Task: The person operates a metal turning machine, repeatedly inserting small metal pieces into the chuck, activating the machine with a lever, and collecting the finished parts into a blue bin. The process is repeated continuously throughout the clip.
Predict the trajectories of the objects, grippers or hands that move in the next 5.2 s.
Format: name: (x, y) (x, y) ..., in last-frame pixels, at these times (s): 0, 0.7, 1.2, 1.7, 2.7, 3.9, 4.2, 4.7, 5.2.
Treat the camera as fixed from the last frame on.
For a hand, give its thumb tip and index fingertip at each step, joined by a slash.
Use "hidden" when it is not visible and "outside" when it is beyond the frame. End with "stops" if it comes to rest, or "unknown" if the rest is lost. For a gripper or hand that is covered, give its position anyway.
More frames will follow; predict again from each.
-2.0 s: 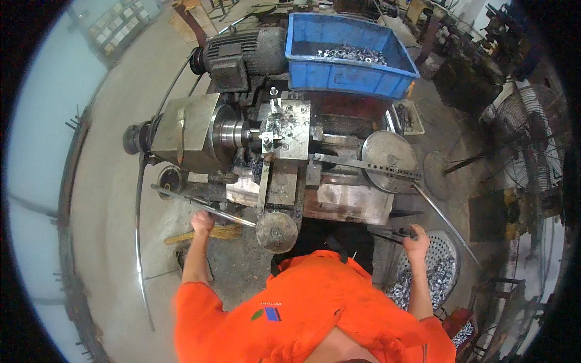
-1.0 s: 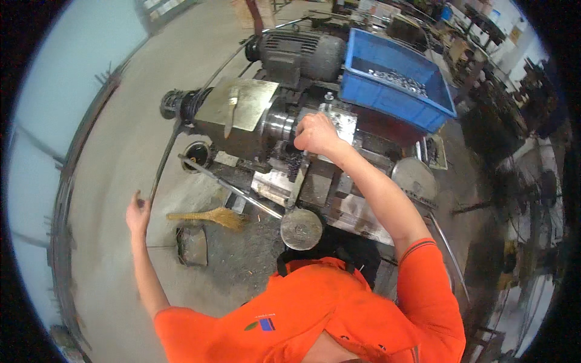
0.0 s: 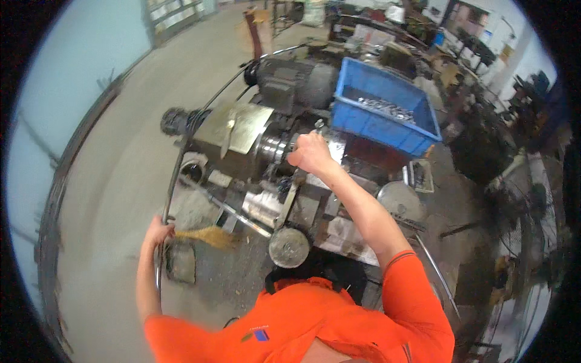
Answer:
long bent steel lever: (166, 213) (172, 186) (161, 167) (161, 171) (159, 163) (163, 170) (163, 170) (161, 174) (165, 179)
left hand: (173, 225)/(171, 221) (172, 210)/(172, 209) (154, 199)/(158, 198) (160, 202)/(159, 199) (156, 198)/(157, 199) (160, 203)/(160, 201) (161, 202)/(161, 201) (161, 200)/(160, 200) (164, 206)/(166, 204)
right hand: (298, 153)/(303, 150) (395, 227)/(391, 214) (422, 316)/(423, 318) (420, 318)/(422, 317) (407, 310)/(419, 307) (416, 304)/(422, 298) (412, 304)/(417, 299) (412, 303)/(417, 301) (431, 300)/(427, 291)

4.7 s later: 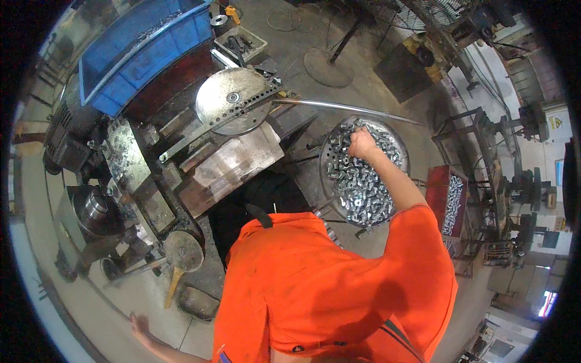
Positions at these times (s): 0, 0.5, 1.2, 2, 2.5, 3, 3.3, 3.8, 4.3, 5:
long bent steel lever: (109, 301) (111, 304) (134, 317) (133, 311) (121, 327) (129, 327) stops
steel lever with large disc: (343, 107) (343, 107) (343, 107) (343, 107) (343, 107) (343, 107) (324, 102) (326, 144) (311, 158) (339, 97)
perforated steel link bar: (218, 119) (218, 119) (218, 119) (218, 119) (218, 119) (218, 119) (218, 119) (228, 114) (223, 114) (236, 113)
small metal piece: hidden (346, 141) (117, 171) (112, 180) (109, 184) (110, 190) stops
left hand: (130, 313)/(131, 312) (133, 316)/(133, 312) (160, 330)/(159, 333) (160, 330)/(162, 334) (138, 344)/(135, 344) (167, 268)/(158, 264) (151, 273)/(146, 272) (116, 273)/(125, 275) (119, 271)/(128, 273) (122, 275)/(130, 272)
right hand: (353, 148)/(356, 142) (362, 140)/(349, 135) (128, 180)/(121, 186) (108, 189)/(111, 181) (107, 194)/(107, 188) (276, 118)/(271, 111) (325, 105)/(322, 89) (343, 165)/(345, 160) (328, 186)/(325, 179) (342, 107)/(349, 86)

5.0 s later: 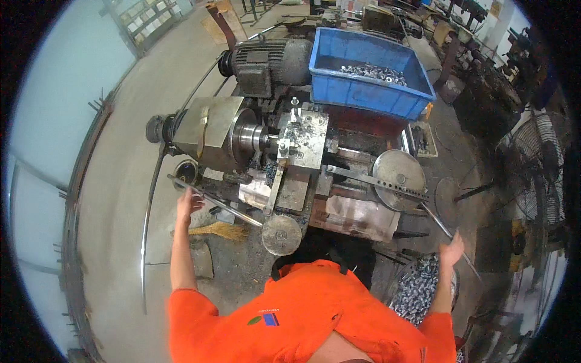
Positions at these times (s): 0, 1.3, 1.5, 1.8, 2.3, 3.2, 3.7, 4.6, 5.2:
long bent steel lever: (147, 213) (148, 210) (148, 214) (141, 213) (162, 218) (157, 195) (157, 194) (165, 216) (164, 222)
small metal piece: hidden hidden hidden hidden hidden hidden (420, 260) (292, 142) (264, 139)
left hand: (192, 189)/(198, 194) (154, 206)/(150, 201) (141, 223)/(136, 223) (141, 225)/(136, 232) (171, 239)/(166, 244) (165, 220)/(166, 219) (161, 218)/(162, 216) (173, 237)/(165, 235) (173, 246)/(166, 246)
right hand: (444, 241)/(460, 229) (303, 146)/(295, 133) (268, 149)/(270, 141) (264, 155)/(267, 146) (264, 156)/(267, 147) (435, 204)/(437, 193) (414, 270)/(415, 266) (306, 161)/(297, 154) (265, 143)/(270, 139)

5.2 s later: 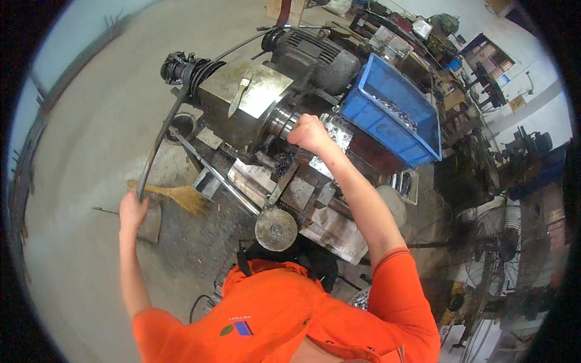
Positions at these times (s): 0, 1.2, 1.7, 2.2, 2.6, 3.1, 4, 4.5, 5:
long bent steel lever: (147, 169) (128, 154) (128, 154) (128, 154) (128, 154) (128, 154) (128, 154) (127, 161) (147, 163)
steel lever with large disc: (412, 275) (412, 275) (396, 282) (366, 283) (368, 281) (409, 274) (426, 275) stops
perforated steel link bar: (383, 215) (383, 215) (362, 209) (366, 206) (364, 206) (365, 210) (377, 212) stops
small metal piece: (294, 130) (297, 133) (297, 133) (297, 133) (297, 133) (297, 133) (297, 133) (291, 128) (342, 111)
left hand: (146, 198)/(138, 196) (196, 188)/(194, 179) (178, 144)/(177, 148) (193, 142)/(191, 149) (190, 141)/(186, 151) (181, 145)/(184, 153) (200, 190)/(195, 183) (126, 170)/(117, 179) (149, 180)/(144, 182)
right hand: (295, 134)/(299, 133) (400, 252)/(399, 246) (394, 296)/(400, 294) (350, 308)/(349, 303) (354, 307)/(352, 305) (394, 280)/(412, 272) (384, 232)/(388, 220) (290, 140)/(295, 133) (335, 132)/(338, 126)

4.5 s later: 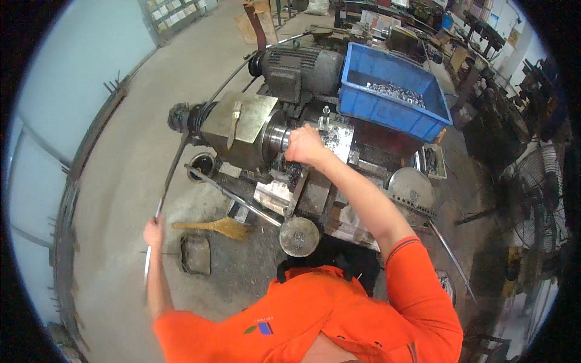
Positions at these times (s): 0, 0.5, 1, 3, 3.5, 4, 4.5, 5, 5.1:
long bent steel lever: (160, 207) (176, 205) (180, 179) (181, 189) (177, 207) (176, 206) (147, 201) (162, 198) (162, 198)
small metal piece: (290, 141) (329, 110) hidden hidden hidden hidden hidden hidden hidden
small metal piece: hidden hidden hidden (425, 263) (307, 145) (296, 141) (298, 138) (299, 143) (299, 143)
left hand: (161, 215)/(155, 224) (182, 219)/(179, 221) (176, 201)/(177, 199) (175, 210)/(175, 209) (183, 231)/(175, 228) (183, 239)/(176, 239) (140, 214)/(138, 214) (213, 212)/(209, 208) (232, 216)/(228, 210)
right hand: (292, 152)/(297, 144) (328, 132)/(331, 124) (449, 210)/(449, 195) (431, 274)/(425, 268) (324, 167)/(318, 156) (297, 147)/(299, 145) (298, 141)/(303, 139) (408, 198)/(408, 188) (426, 220)/(426, 213)

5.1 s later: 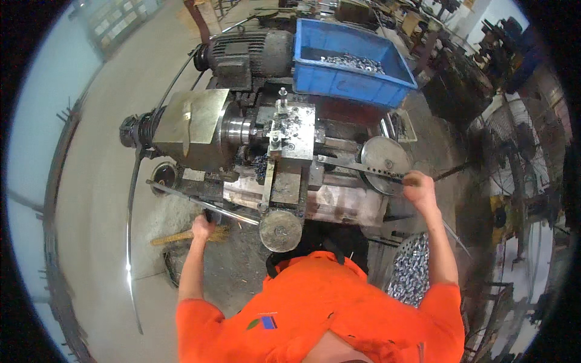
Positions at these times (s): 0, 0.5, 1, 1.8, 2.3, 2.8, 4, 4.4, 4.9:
long bent steel lever: (130, 220) (130, 220) (130, 220) (130, 220) (130, 220) (130, 220) (148, 231) (142, 215) (143, 206)
steel lever with large disc: (450, 229) (435, 217) (400, 234) (431, 218) (441, 215) stops
steel tool slide block: (294, 131) (287, 131) (281, 129) (287, 131) (292, 131) stops
small metal piece: (257, 132) (257, 132) (257, 132) (257, 132) (257, 132) (257, 132) (247, 133) (263, 117) hidden
left hand: (204, 224)/(198, 218) (177, 202)/(176, 202) (174, 188)/(177, 197) (178, 187)/(182, 196) (202, 217)/(191, 217) (208, 223)/(199, 219) (153, 249)/(150, 257) (155, 231)/(153, 233) (154, 226)/(152, 227)
right hand: (405, 187)/(404, 179) (439, 232)/(443, 227) (394, 266)/(391, 265) (433, 235)/(439, 225) (405, 235)/(412, 220) (397, 214)/(396, 200) (254, 145)/(258, 137) (270, 129)/(274, 122) (384, 120)/(380, 101)

